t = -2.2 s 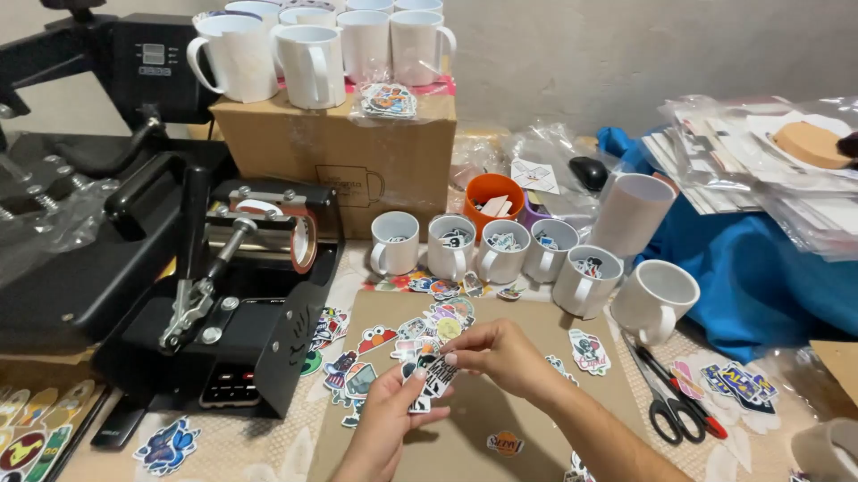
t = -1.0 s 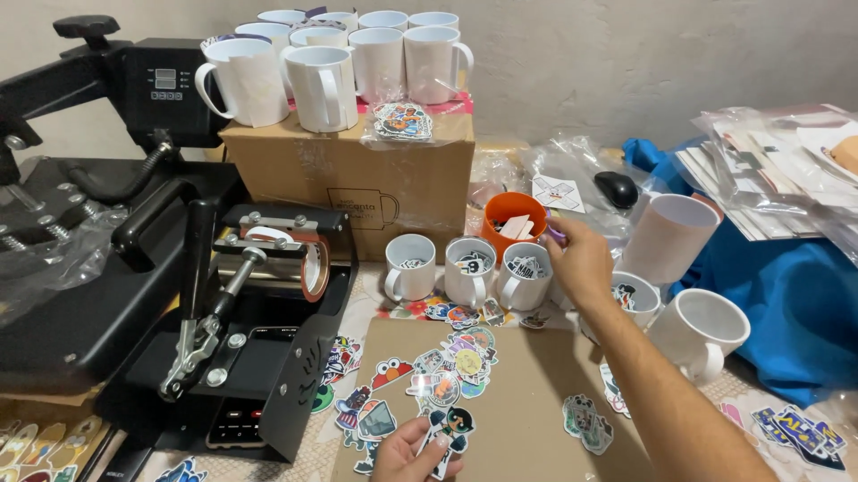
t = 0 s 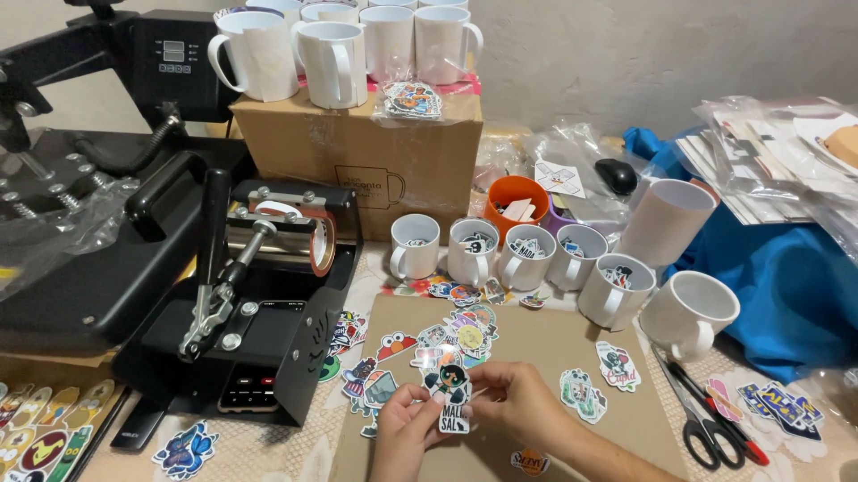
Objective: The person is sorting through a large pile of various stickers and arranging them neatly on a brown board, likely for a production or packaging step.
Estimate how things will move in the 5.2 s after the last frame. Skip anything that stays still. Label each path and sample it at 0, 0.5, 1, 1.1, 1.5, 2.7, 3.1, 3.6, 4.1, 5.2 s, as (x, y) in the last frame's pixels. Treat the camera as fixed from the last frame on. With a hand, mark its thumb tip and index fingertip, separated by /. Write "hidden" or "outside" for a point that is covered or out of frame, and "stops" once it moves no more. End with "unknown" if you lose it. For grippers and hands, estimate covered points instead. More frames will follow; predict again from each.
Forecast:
black and white text sticker: (453, 416) (472, 345) (519, 229) (526, 225) (523, 249) stops
black-haired Powerpuff Girl sticker: (449, 383) (436, 372) (436, 374) (434, 374) (440, 376) hidden hidden hidden hidden outside
left hand: (440, 395)/(431, 403) (430, 388)/(421, 392) (430, 389)/(422, 392) (429, 390)/(421, 391) (435, 390)/(430, 396) (460, 417)/(418, 368) (464, 420)/(417, 372) (463, 417)/(416, 371) (460, 418)/(413, 370) (531, 481)/(520, 466)
right hand: (465, 408)/(452, 390) (481, 342)/(482, 350) (532, 229)/(533, 223) (538, 224)/(536, 221) (527, 245)/(527, 242) (468, 350)/(499, 305) (442, 353)/(450, 329) (436, 303)/(459, 300) (416, 296)/(452, 285) outside/(531, 471)

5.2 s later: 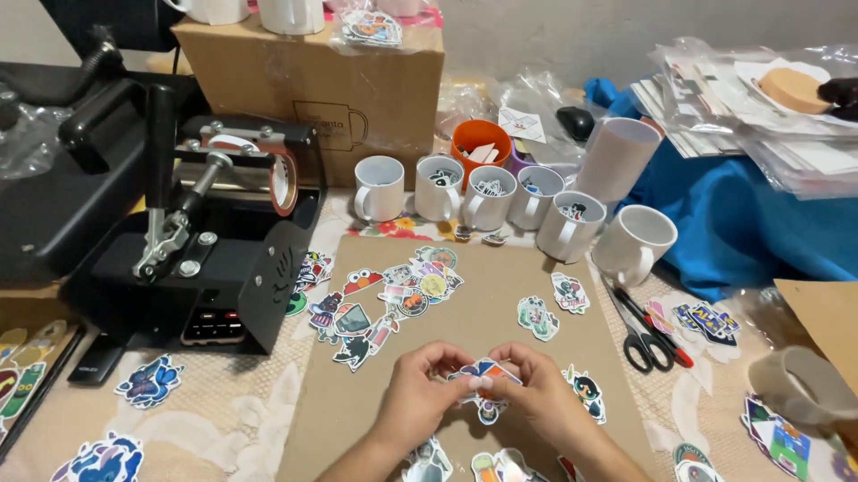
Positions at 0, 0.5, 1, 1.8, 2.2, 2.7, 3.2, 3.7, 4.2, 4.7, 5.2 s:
blue cartoon character sticker: hidden (465, 360) (451, 353) (472, 361) (166, 447) (97, 469) hidden hidden hidden hidden hidden
small dark gray sticker: hidden hidden (476, 378) (487, 361) (491, 354) (472, 363) (476, 343) (599, 282) (568, 289) stops
orange and blue sticker: (488, 372) (487, 370) (483, 380) (475, 397) (475, 397) (475, 397) (481, 377) (436, 336) (451, 350) (468, 380) (607, 342)
purple winged creature sticker: hidden hidden hidden (504, 418) (504, 418) (504, 418) (498, 404) (448, 357) (465, 372) (476, 401) (470, 388)
left hand: (485, 378)/(475, 368) (456, 355)/(448, 358) (441, 342)/(447, 350) (461, 354)/(462, 352) (152, 446)/(154, 440) (264, 426)/(239, 390) (490, 375)/(508, 367) (435, 336)/(445, 316) (443, 353)/(473, 344) (484, 412)/(489, 373) (471, 379)/(485, 366)
right hand: (475, 380)/(485, 372) (485, 379)/(479, 360) (494, 387)/(485, 380) (477, 381)/(468, 389) (495, 367)/(495, 359) (477, 381)/(473, 393) (502, 359)/(496, 352) (622, 279)/(617, 295) (508, 334)/(515, 326) (480, 392)/(469, 366) (613, 339)/(609, 327)

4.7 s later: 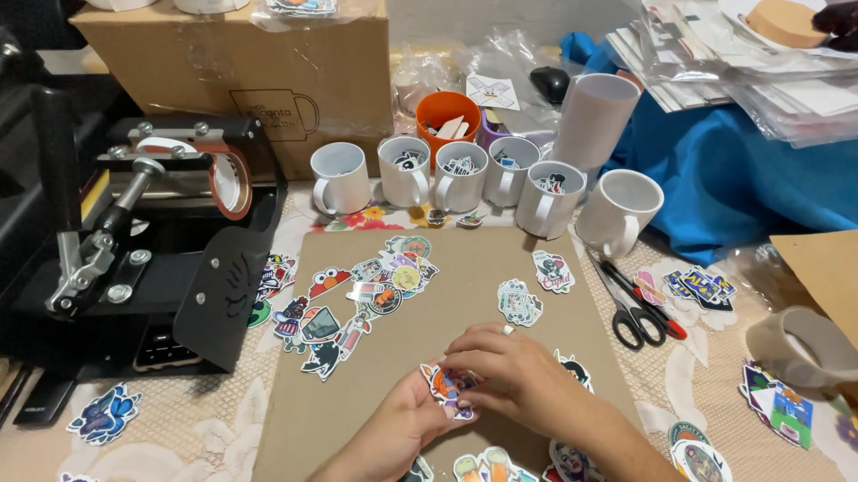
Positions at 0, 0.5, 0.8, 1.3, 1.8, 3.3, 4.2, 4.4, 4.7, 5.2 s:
orange and blue sticker: (444, 383) (589, 331) (560, 379) stops
purple winged creature sticker: (459, 400) (450, 389) (447, 387) (445, 376) (468, 403) hidden outside stops
long holographic sticker: hidden hidden hidden hidden hidden (493, 397) (583, 447) stops
dark-shirted person sticker: hidden hidden hidden hidden hidden (493, 427) (499, 417) (512, 448) (528, 442) (414, 480)
green and white cartoon sticker: hidden hidden hidden hidden hidden (458, 416) (447, 403) (456, 422) (444, 400) (420, 360)
left hand: (466, 413)/(470, 369) (447, 381)/(464, 363) (436, 366)/(461, 361) (428, 360)/(451, 353) (458, 387)/(473, 395) (484, 433)/(493, 408) (484, 425)/(475, 409) (494, 449)/(485, 431) (469, 407)/(472, 401) (425, 361)/(420, 351)
right hand: (454, 397)/(441, 369) (596, 326)/(591, 314) (566, 376)/(562, 362) (558, 411)/(552, 399) (467, 435)/(474, 395) (529, 443)/(515, 415) outside/(612, 481) (551, 476)/(556, 431) (540, 432)/(530, 402) (421, 468)/(419, 463)

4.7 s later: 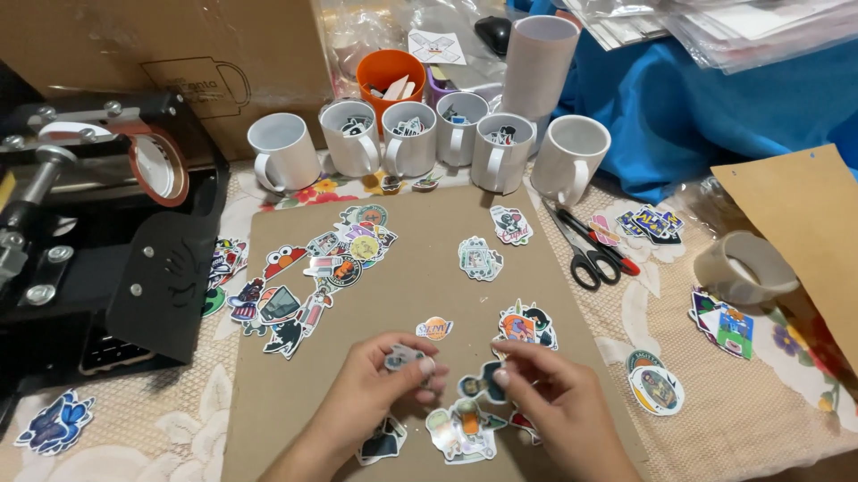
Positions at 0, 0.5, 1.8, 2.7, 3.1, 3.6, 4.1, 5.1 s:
dark-shirted person sticker: (485, 386) (383, 435) (395, 440) stops
green and white cartoon sticker: (406, 359) (380, 322) (376, 425) hidden hidden hidden hidden (379, 436)
green spiky creature sticker: (425, 183) (425, 183) (425, 183) (425, 183) (425, 183) (425, 183) (422, 181) (522, 284)
left hand: (431, 361)/(434, 356) (382, 324)/(378, 314) (377, 392)/(366, 399) (500, 396)/(496, 366) (483, 365)/(485, 333) (319, 316)/(266, 284) (336, 313)/(267, 278) (324, 313)/(278, 272)
right hand: (501, 376)/(490, 350) (389, 425)/(386, 421) (562, 438)/(560, 398) (560, 377)/(551, 323) (543, 352)/(539, 313) (372, 259)/(378, 213) (411, 199)/(424, 182) (544, 308)/(543, 308)

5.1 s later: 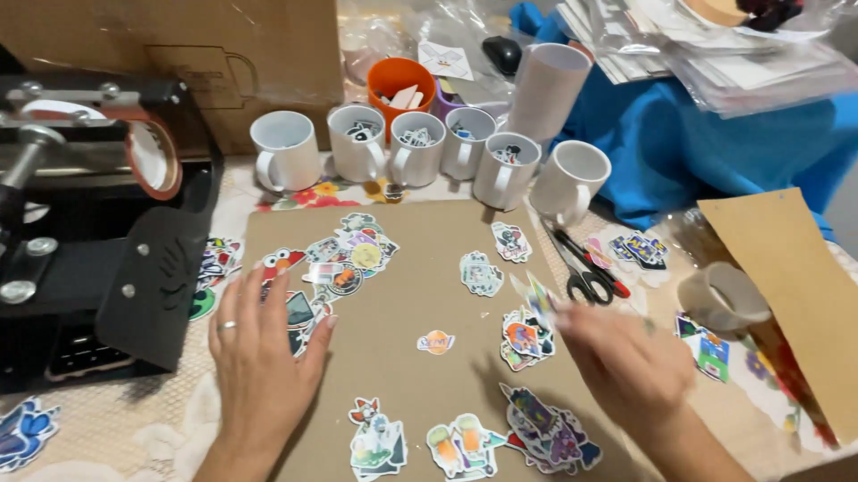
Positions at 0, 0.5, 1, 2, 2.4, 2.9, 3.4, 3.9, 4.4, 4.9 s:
green spiky creature sticker: (536, 300) (558, 361) (576, 411) (542, 356) (530, 337) stops
small gray and white sticker: (393, 193) (393, 193) (393, 193) hidden hidden (430, 183) (477, 282) stops
bunch of red, white and green stickers: (216, 270) (216, 270) (216, 270) (216, 270) (216, 270) (216, 270) (216, 270) (216, 270) (205, 292) (232, 287)
left hand: (327, 320)/(282, 275) (321, 324)/(286, 279) (318, 326)/(295, 288) (315, 330)/(300, 294) (315, 327)/(299, 291) (318, 327)/(304, 291) (335, 331)/(331, 308) (360, 341)/(301, 293) (300, 330)/(232, 328) (299, 326)/(229, 315)

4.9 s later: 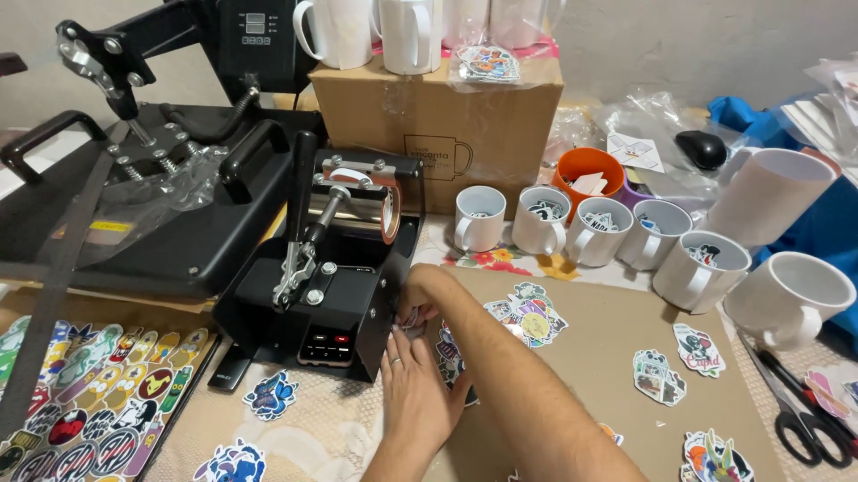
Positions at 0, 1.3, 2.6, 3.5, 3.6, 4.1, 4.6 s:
red Elmo sticker: (465, 311) (465, 311) (465, 311) (449, 310) (448, 310) (416, 279) (705, 365)
bunch of red, white and green stickers: (412, 319) (546, 335) hidden hidden hidden hidden hidden
left hand: (472, 369)/(419, 343) (372, 336)/(359, 376) (400, 350)/(382, 404) (456, 379)/(441, 406) (445, 378)/(437, 383) (436, 378)/(429, 350) (430, 380)/(420, 354)
right hand: (395, 322)/(413, 323) (434, 348)/(419, 339) (497, 319)/(493, 305) (464, 322)/(462, 304) (456, 319)/(455, 299) (417, 286)/(424, 273) (736, 359)/(722, 354)

